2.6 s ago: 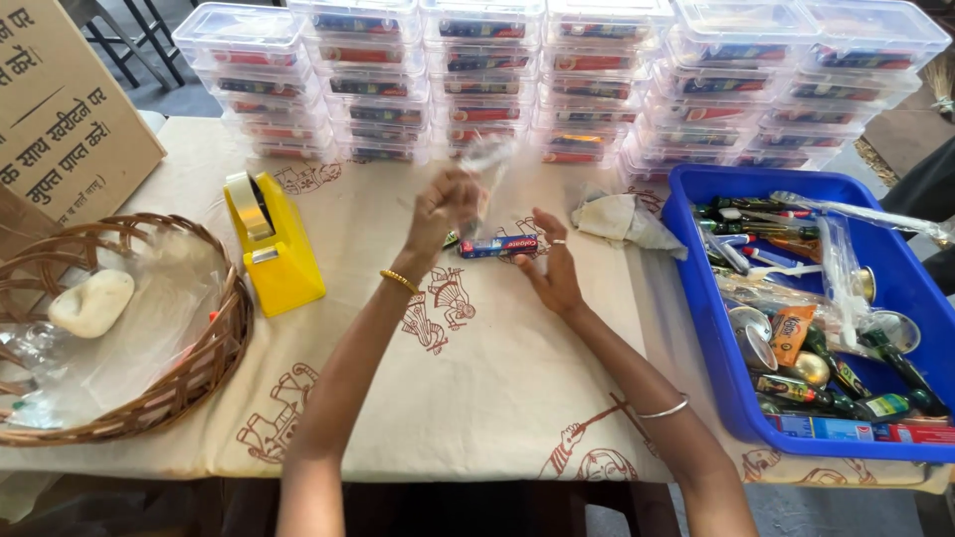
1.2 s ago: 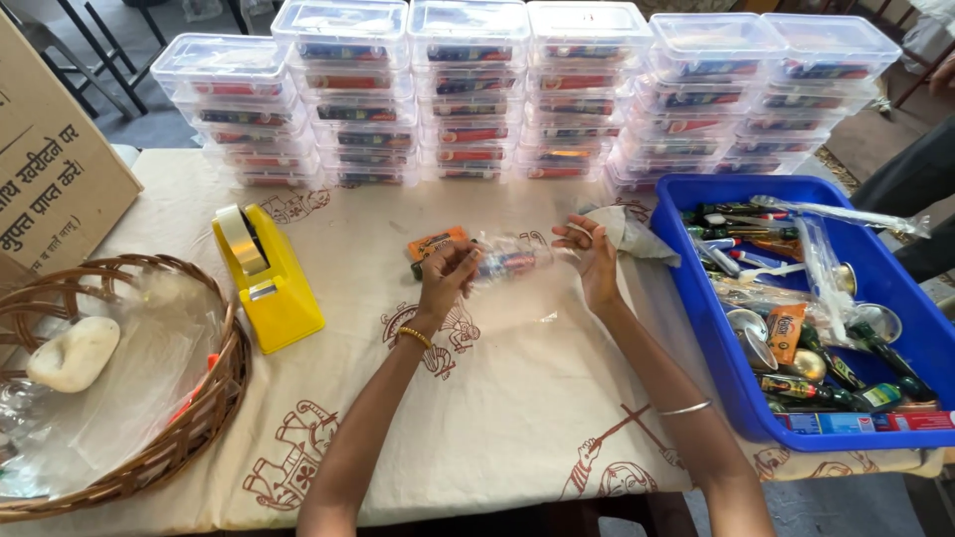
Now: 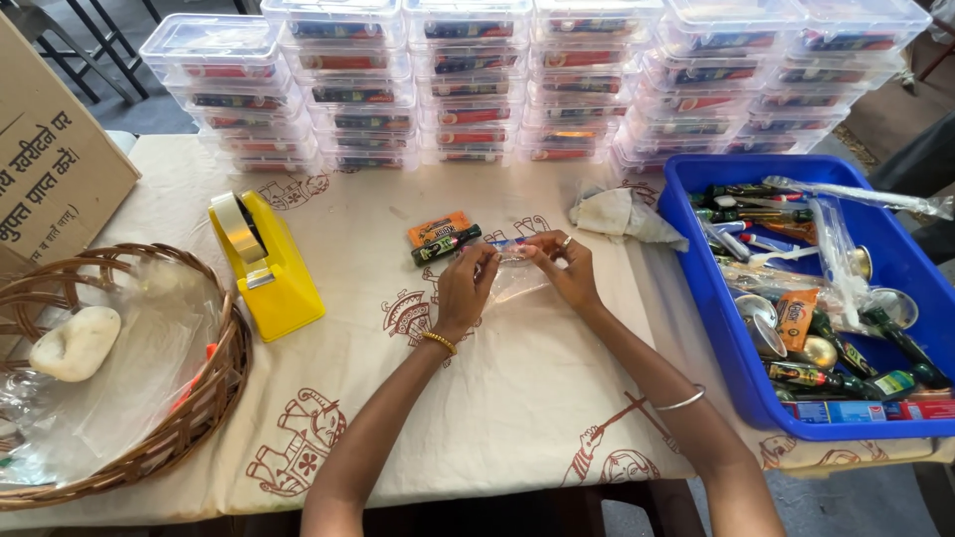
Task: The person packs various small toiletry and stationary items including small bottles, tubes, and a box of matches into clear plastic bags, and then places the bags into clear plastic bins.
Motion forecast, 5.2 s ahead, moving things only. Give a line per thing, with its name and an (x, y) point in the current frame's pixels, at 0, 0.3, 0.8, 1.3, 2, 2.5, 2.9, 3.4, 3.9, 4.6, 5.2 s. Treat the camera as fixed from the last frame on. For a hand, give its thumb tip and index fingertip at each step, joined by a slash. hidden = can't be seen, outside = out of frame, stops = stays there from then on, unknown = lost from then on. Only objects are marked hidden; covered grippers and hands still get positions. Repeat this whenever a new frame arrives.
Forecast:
clear plastic bag: (516, 277) (517, 285) (516, 295) (491, 246) (488, 232) (509, 231) (502, 236) (489, 240) (505, 250) (514, 267) (498, 286)
left hand: (497, 258)/(493, 256) (505, 268)/(500, 265) (515, 275)/(510, 266) (423, 227)/(423, 225) (447, 235)/(439, 224) (474, 248)/(464, 230) (456, 243)/(444, 222) (427, 229)/(436, 226) (445, 238)/(459, 241) (493, 274)/(488, 226) (451, 276)/(487, 224)
right hand: (529, 249)/(528, 246) (525, 252)/(523, 249) (518, 268)/(521, 264) (540, 239)/(535, 246) (540, 239)/(546, 239) (545, 238)/(557, 236) (543, 240)/(554, 240) (535, 255)/(532, 257) (528, 254)/(488, 244) (487, 296)/(481, 267) (474, 320)/(461, 272)

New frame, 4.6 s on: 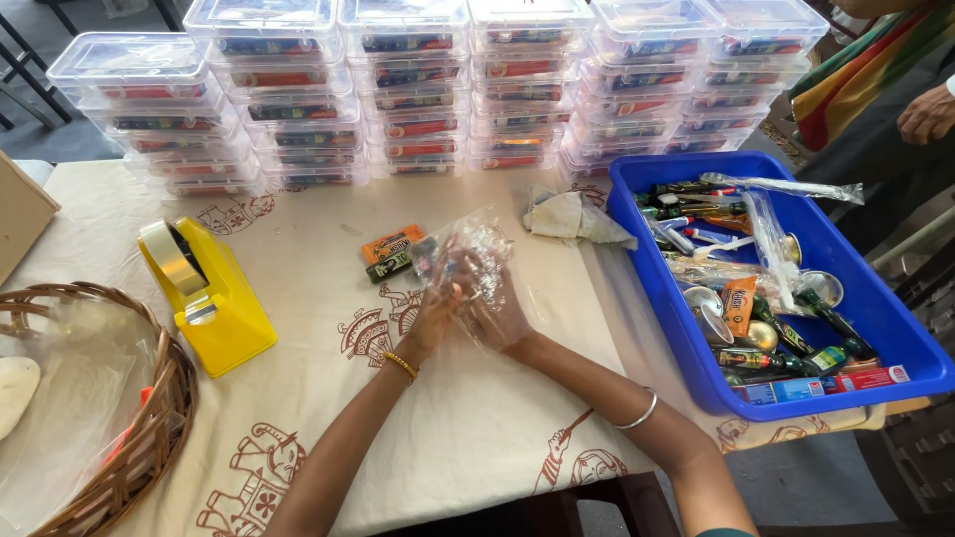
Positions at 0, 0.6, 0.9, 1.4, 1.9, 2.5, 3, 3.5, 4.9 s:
clear plastic bag: (475, 276) (460, 297) (458, 294) (390, 260) (383, 253) (376, 253) (414, 251) (419, 242) (446, 235)
blue and red Colgate toothpaste box: (461, 259) (461, 259) (461, 259) (456, 263) (502, 219) (469, 256) (455, 258) (447, 266) (431, 266)
left hand: (454, 285)/(447, 237) (411, 291)/(445, 235) (439, 279)/(440, 227) (361, 251)/(349, 220) (327, 248)/(346, 226) (336, 250)/(344, 225) (376, 249)/(359, 218) (408, 250)/(416, 232) (439, 262)/(435, 248)
right hand: (450, 308)/(442, 279) (439, 332)/(421, 285) (437, 322)/(430, 279) (484, 270)/(475, 239) (528, 233)/(519, 227) (506, 255)/(494, 249) (482, 279)/(476, 258) (479, 275)/(489, 269) (473, 294)/(473, 260)

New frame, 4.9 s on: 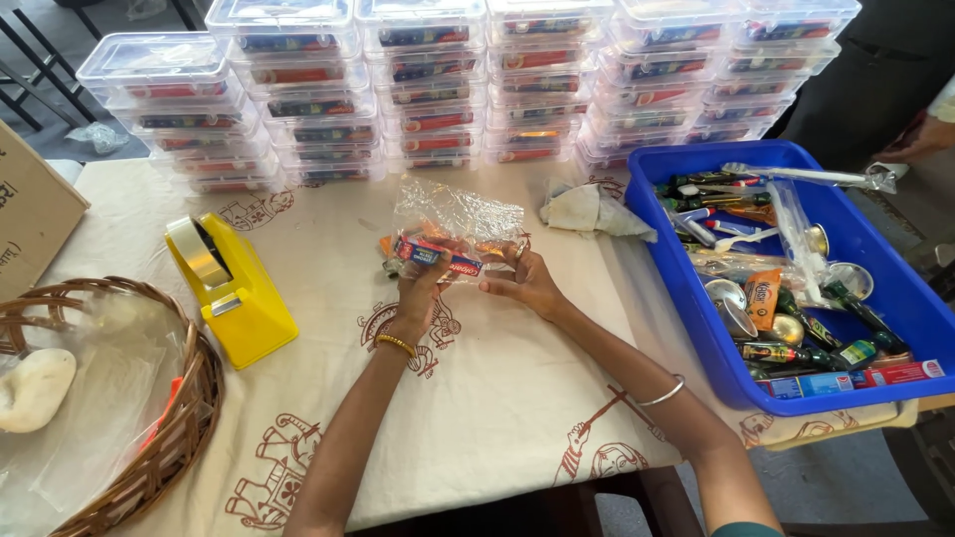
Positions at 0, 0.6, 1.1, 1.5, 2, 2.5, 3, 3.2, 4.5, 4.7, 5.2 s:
clear plastic bag: (455, 227) (459, 240) (456, 240) (462, 250) (418, 215) (387, 214) (388, 212) (384, 212) (470, 236) (472, 232) (374, 216)
blue and red Colgate toothpaste box: (440, 258) (436, 268) (434, 270) (435, 280) (402, 247) (376, 248) (375, 242) (372, 240) (450, 265) (450, 266) (370, 253)
small dark green bottle: (394, 265) (394, 265) (394, 265) (394, 265) (394, 265) (394, 265) (486, 236) (482, 234) (446, 238) (448, 236) (348, 231)
left hand: (448, 254)/(444, 241) (433, 252)/(437, 244) (431, 252)/(429, 243) (447, 263)/(448, 256) (415, 247)/(411, 231) (376, 239)/(371, 230) (378, 232)/(373, 226) (374, 231)/(369, 227) (460, 254)/(456, 245) (459, 252)/(454, 244) (380, 235)/(373, 230)
right hand: (483, 286)/(482, 252) (469, 306)/(454, 267) (464, 310)/(451, 271) (463, 326)/(450, 267) (484, 276)/(479, 266) (454, 268)/(445, 243) (522, 249)/(521, 235) (533, 237)/(532, 229) (501, 267)/(499, 250) (501, 267)/(503, 260) (498, 244)/(494, 235)

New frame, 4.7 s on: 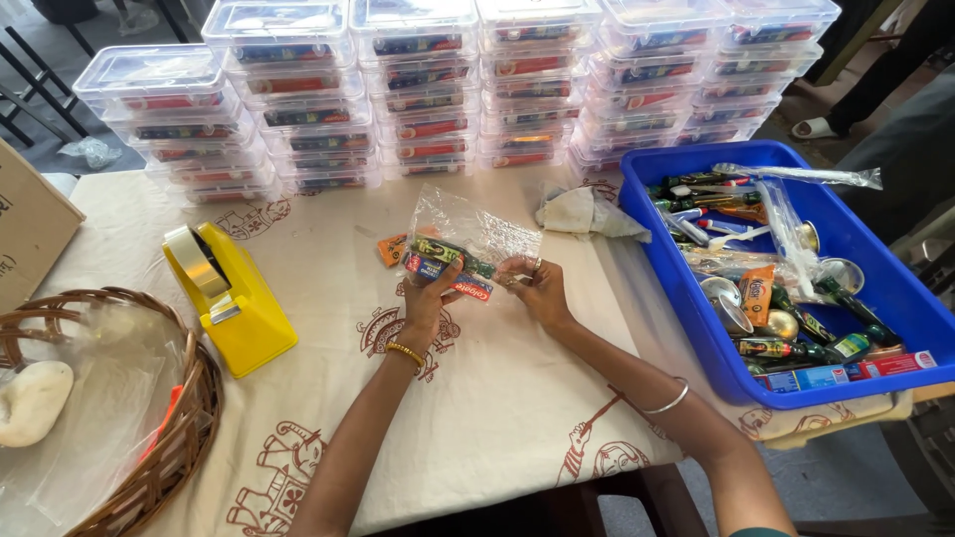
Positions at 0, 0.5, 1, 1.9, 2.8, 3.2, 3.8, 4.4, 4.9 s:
clear plastic bag: (470, 243) (372, 228) (383, 227) (414, 244) (447, 247) (458, 255) (452, 258) (482, 236) (490, 259)
blue and red Colgate toothpaste box: (449, 277) (369, 265) (380, 258) (405, 265) (430, 268) (437, 268) (433, 267) (467, 239) (468, 256)
small dark green bottle: (452, 255) (358, 246) (363, 241) (401, 242) (430, 248) (444, 251) (441, 249) (484, 241) (485, 262)
small orange packet: (392, 249) (392, 249) (419, 262) (500, 254) (464, 231) (481, 249) (472, 270) (500, 249) (508, 269)
left hand: (458, 263)/(452, 255) (378, 247)/(371, 242) (383, 240)/(373, 238) (409, 247)/(402, 242) (433, 249)/(432, 249) (436, 249)/(440, 251) (424, 244)/(433, 247) (419, 239)/(431, 240) (473, 275)/(465, 249)
right hand: (500, 277)/(501, 270) (496, 255)/(492, 245) (459, 271)/(466, 257) (530, 243)/(526, 238) (502, 256)/(509, 212) (511, 245)/(528, 223) (494, 282)/(502, 225) (539, 229)/(540, 229) (531, 232)/(528, 225)

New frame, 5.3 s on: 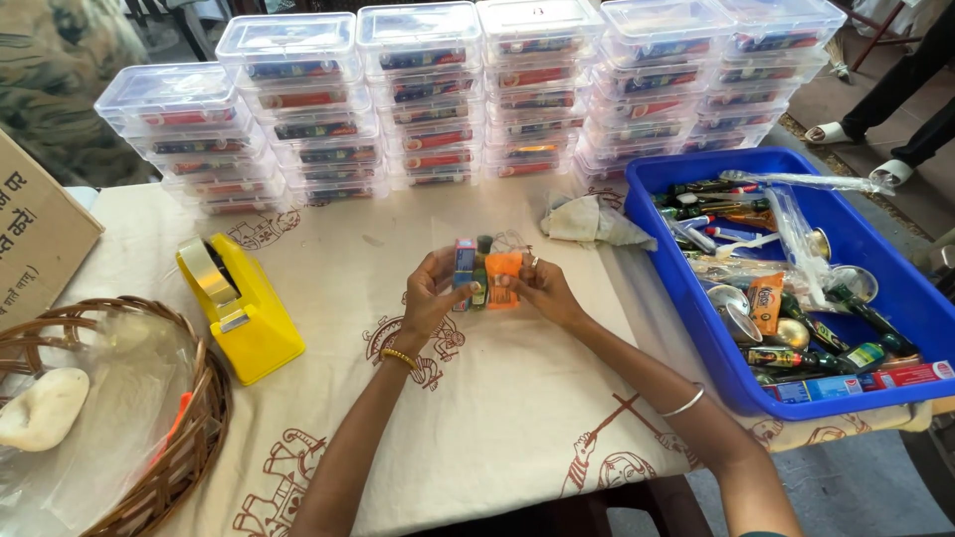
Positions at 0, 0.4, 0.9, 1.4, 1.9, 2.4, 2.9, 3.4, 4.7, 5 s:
left hand: (477, 287)/(463, 249) (465, 276)/(456, 252) (475, 279)/(470, 255) (476, 245)/(475, 233) (468, 244)/(468, 230) (470, 249)/(470, 228) (462, 242)/(465, 236) (461, 237)/(462, 227) (479, 249)/(481, 235) (469, 244)/(473, 234)
right hand: (508, 284)/(524, 289) (508, 277)/(504, 267) (506, 271)/(499, 245) (499, 238)/(484, 232) (497, 240)/(480, 227) (504, 242)/(492, 232) (506, 236)/(494, 229) (509, 242)/(504, 238) (506, 236)/(490, 232) (491, 241)/(474, 231)

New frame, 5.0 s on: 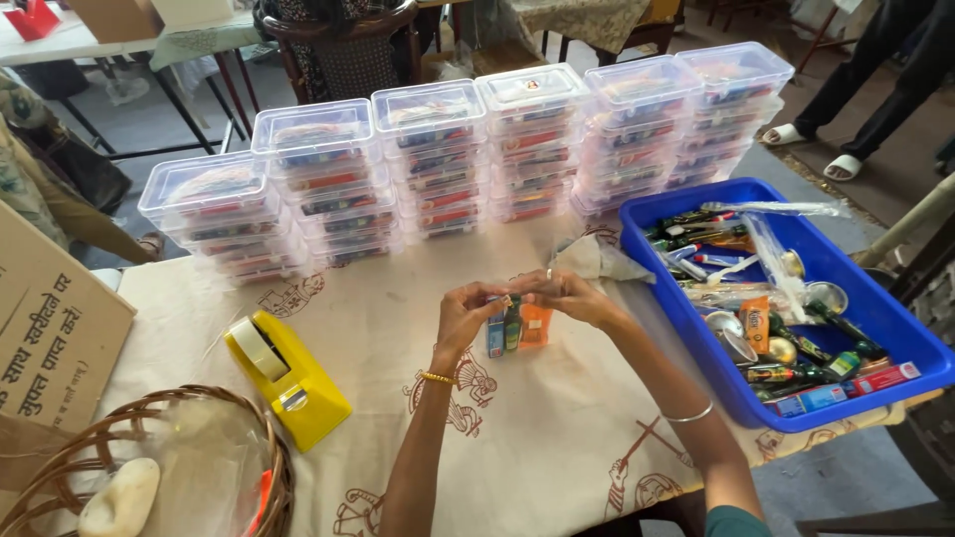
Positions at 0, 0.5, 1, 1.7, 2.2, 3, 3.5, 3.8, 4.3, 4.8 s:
clear plastic bag: (516, 319) (521, 312) (526, 312) (520, 312) (525, 314) (522, 304) (526, 301) (523, 310) stops
blue and red Colgate toothpaste box: (495, 328) (498, 323) (503, 325) (495, 323) (501, 325) (499, 308) (503, 315) stops
left hand: (503, 302)/(506, 292) (495, 294)/(496, 279) (497, 303)/(498, 284) (487, 297)/(485, 297) (484, 297)/(482, 288) (480, 276)/(477, 272) (503, 297)/(496, 291) (494, 287)/(490, 284) (508, 301)/(505, 283) (506, 300)/(505, 284)
right hand: (527, 300)/(510, 292) (539, 288)/(529, 289) (550, 294)/(528, 270) (554, 292)/(554, 295) (559, 294)/(564, 297) (551, 267)/(545, 268) (539, 310)/(528, 267) (535, 288)/(518, 283) stops

